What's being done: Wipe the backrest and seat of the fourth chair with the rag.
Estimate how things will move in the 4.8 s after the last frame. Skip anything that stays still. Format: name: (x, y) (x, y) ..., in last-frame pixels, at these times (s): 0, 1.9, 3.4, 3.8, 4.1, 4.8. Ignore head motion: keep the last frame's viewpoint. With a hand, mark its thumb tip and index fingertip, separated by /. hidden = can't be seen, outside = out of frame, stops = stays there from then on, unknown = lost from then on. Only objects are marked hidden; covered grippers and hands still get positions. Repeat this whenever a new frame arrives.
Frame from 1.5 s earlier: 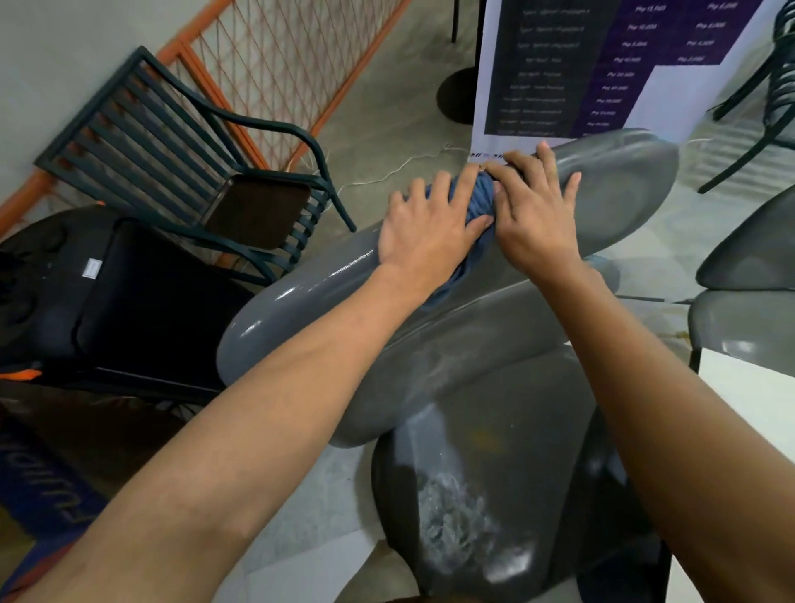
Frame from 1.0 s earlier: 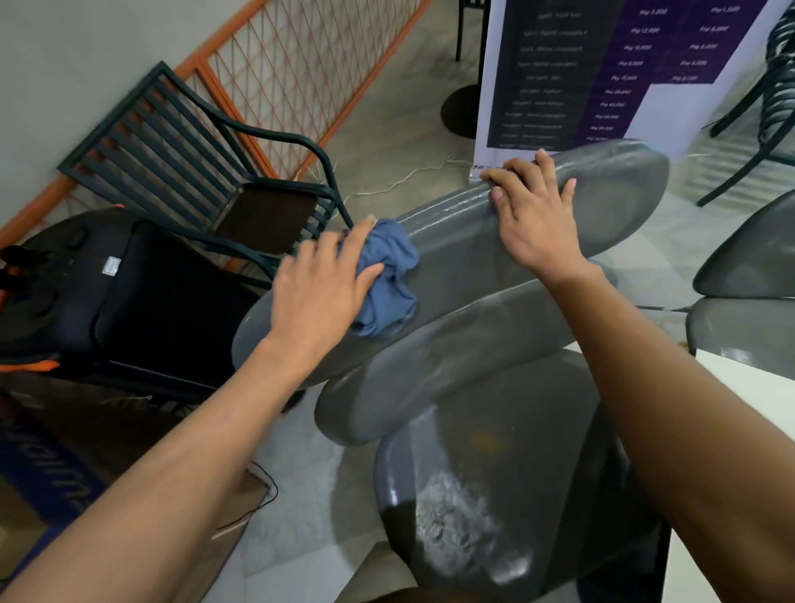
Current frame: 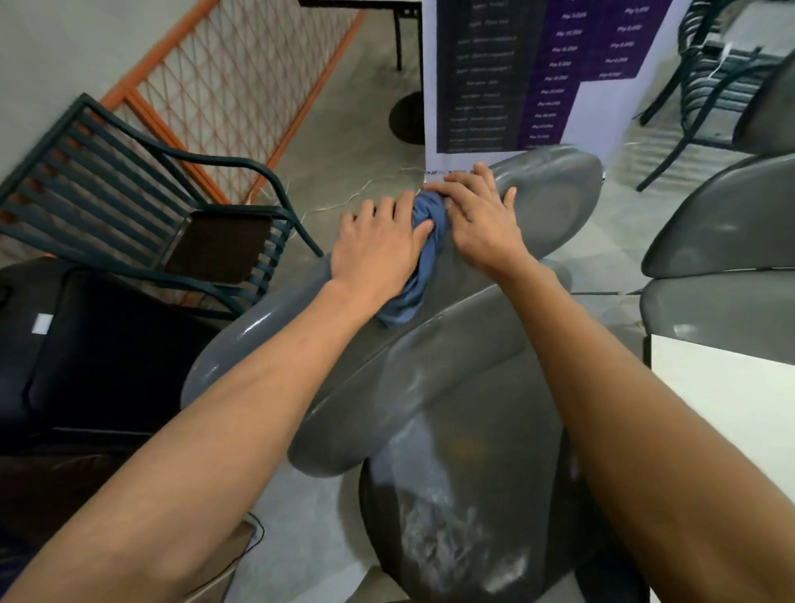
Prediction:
blue cleaning rag: (417, 259) (565, 218) (446, 308) (478, 230) (454, 266) (377, 256)
left hand: (424, 229)/(399, 206) (399, 179)/(376, 216) (400, 183)/(381, 221) (397, 186)/(383, 215) (335, 248)/(341, 257) (299, 267)/(316, 265)
right hand: (451, 201)/(432, 185) (602, 185)/(576, 186) (463, 278)/(489, 279) (455, 215)/(483, 195) (413, 278)/(444, 263) (338, 272)/(360, 237)

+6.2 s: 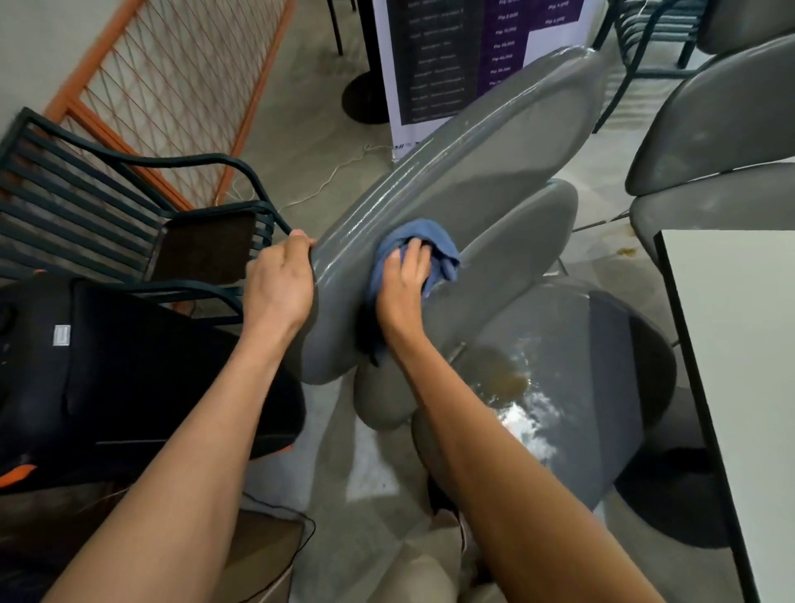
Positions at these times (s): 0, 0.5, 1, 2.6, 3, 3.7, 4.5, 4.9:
blue cleaning rag: (414, 257) (352, 351) (350, 366) (396, 406) (512, 470) (544, 405) (476, 374) (395, 350)
left hand: (295, 224)/(321, 243) (299, 230)/(311, 253) (303, 232)/(323, 253) (326, 267)/(321, 246) (462, 453)/(461, 400) (528, 390)/(515, 372) (463, 376)/(450, 351) (390, 374)/(398, 336)
right hand: (397, 254)/(416, 240) (337, 347)/(361, 320) (339, 345)/(357, 342) (419, 388)/(405, 373) (541, 445)/(497, 430) (559, 383)/(557, 385) (480, 354)/(473, 356) (442, 309)/(434, 284)

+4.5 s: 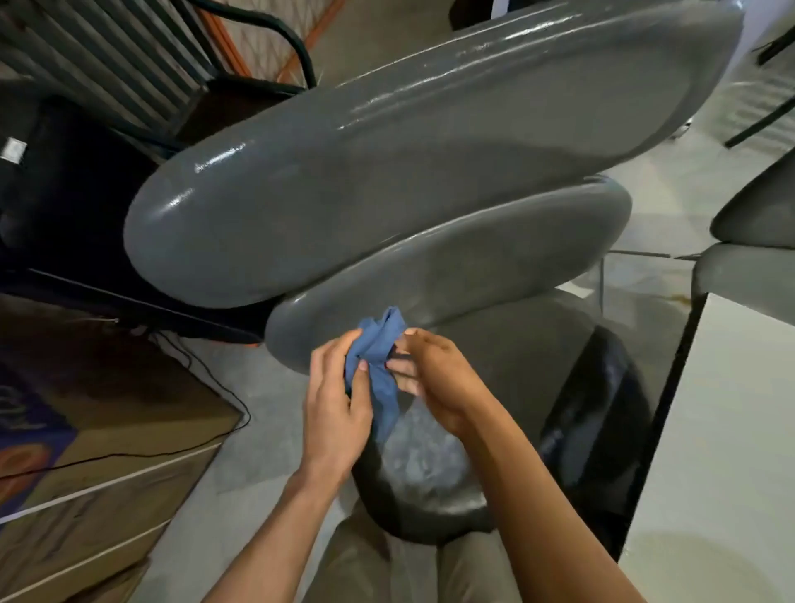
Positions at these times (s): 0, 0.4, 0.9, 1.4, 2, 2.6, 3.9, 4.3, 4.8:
blue cleaning rag: (376, 364) (308, 300) (322, 343) (330, 322) (361, 327) (380, 352) (461, 242) (497, 218) (566, 204)
left hand: (362, 360)/(359, 327) (296, 323)/(315, 287) (306, 363)/(332, 342) (319, 324)/(343, 314) (349, 326)/(369, 323) (379, 369)/(381, 361) (383, 287)/(415, 260) (394, 287)/(420, 263) (448, 263)/(472, 227)
right hand: (394, 344)/(382, 344) (385, 277)/(393, 247) (390, 290)/(401, 249) (409, 312)/(403, 269) (415, 327)/(407, 284) (438, 336)/(435, 295) (483, 224)/(499, 211) (484, 218)/(517, 207) (554, 207)/(584, 197)

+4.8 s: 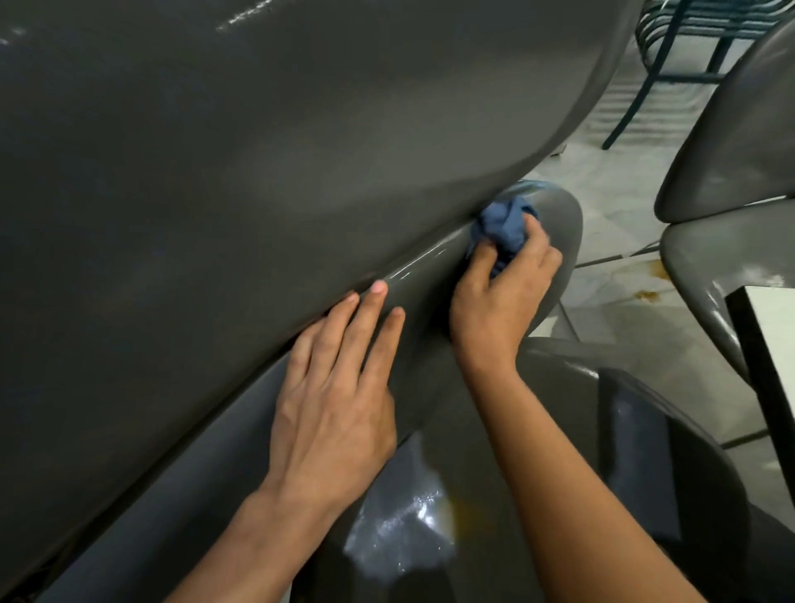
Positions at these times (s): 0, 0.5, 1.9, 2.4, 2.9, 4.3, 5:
blue cleaning rag: (503, 231) (551, 214) (514, 346) (475, 372) (448, 362) (410, 434) (394, 454)
left hand: (364, 377)/(382, 308) (383, 359)/(401, 288) (392, 353)/(412, 289) (340, 414)/(344, 363) (306, 451)/(316, 398) (232, 506)/(259, 451) (247, 501)/(272, 464)
right hand: (489, 240)/(522, 214) (537, 222)/(565, 206) (524, 316)/(528, 322) (463, 363)/(478, 357) (430, 351)/(451, 337) (408, 421)/(423, 407) (384, 448)/(400, 437)

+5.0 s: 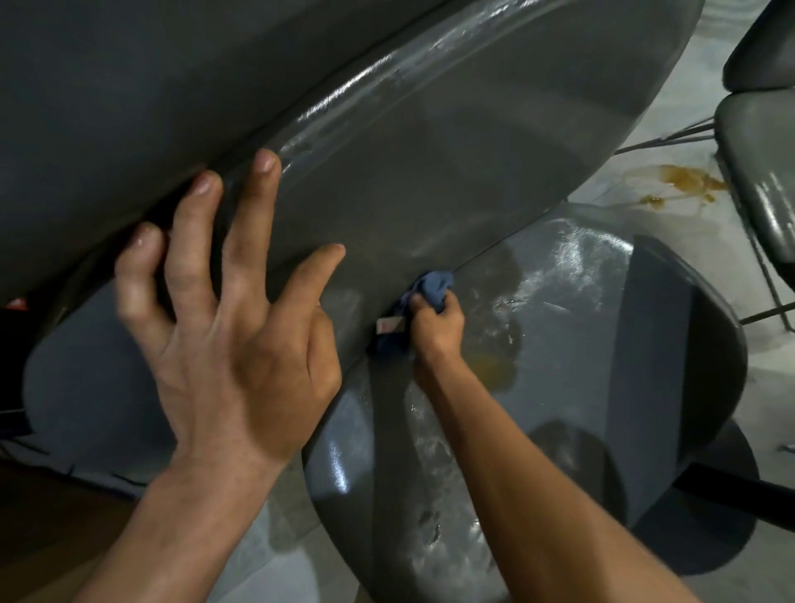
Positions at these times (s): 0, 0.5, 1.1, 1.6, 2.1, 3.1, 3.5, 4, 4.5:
blue cleaning rag: (416, 305) (432, 435) (522, 546) outside (404, 513) (419, 470) (412, 370) (512, 276) (601, 243)
left hand: (294, 284)/(323, 248) (409, 404)/(435, 300) (524, 535)/(512, 517) (458, 565)/(449, 578) (385, 473)/(389, 470) (430, 509)/(438, 457) (424, 396)/(425, 350) (515, 304)/(536, 264) (579, 282)/(632, 260)
right hand: (408, 295)/(421, 291) (455, 404)/(412, 365) (523, 515)/(541, 495) (482, 602)/(497, 566) (434, 528)/(453, 480) (544, 481)/(542, 455) (534, 411)/(593, 376) (504, 416)/(583, 375) (509, 424)/(585, 373)

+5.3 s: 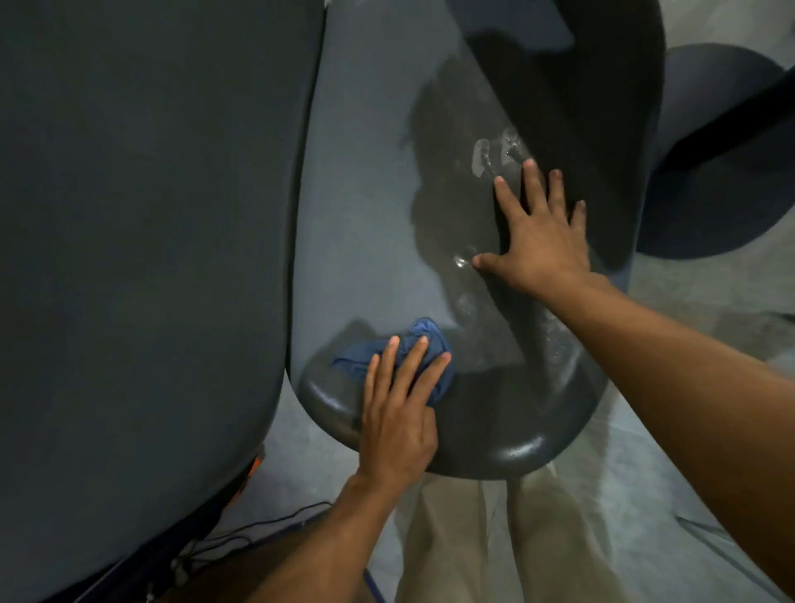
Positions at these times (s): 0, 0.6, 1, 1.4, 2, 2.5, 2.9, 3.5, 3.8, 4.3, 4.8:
blue cleaning rag: (400, 361) (360, 344) (447, 387) (491, 290) (432, 234) (441, 213) (552, 219) (611, 102) (523, 83) (625, 161) (552, 152)
left hand: (420, 403)/(443, 351) (389, 377)/(377, 325) (446, 433)/(470, 381) (520, 332)/(507, 283) (464, 269)/(445, 218) (451, 257)/(458, 203) (541, 262)/(573, 222) (606, 159)/(637, 117) (518, 130)/(546, 75) (622, 207)/(642, 191) (559, 191)/(577, 139)
right hand: (474, 261)/(506, 171) (511, 296)/(537, 185) (520, 292)/(535, 186) (543, 254)/(533, 184) (552, 229)/(532, 185) (564, 225)/(593, 158) (616, 205)/(637, 158) (606, 224)/(621, 181) (590, 255)/(612, 206) (587, 289)/(605, 247) (564, 406)/(591, 372)

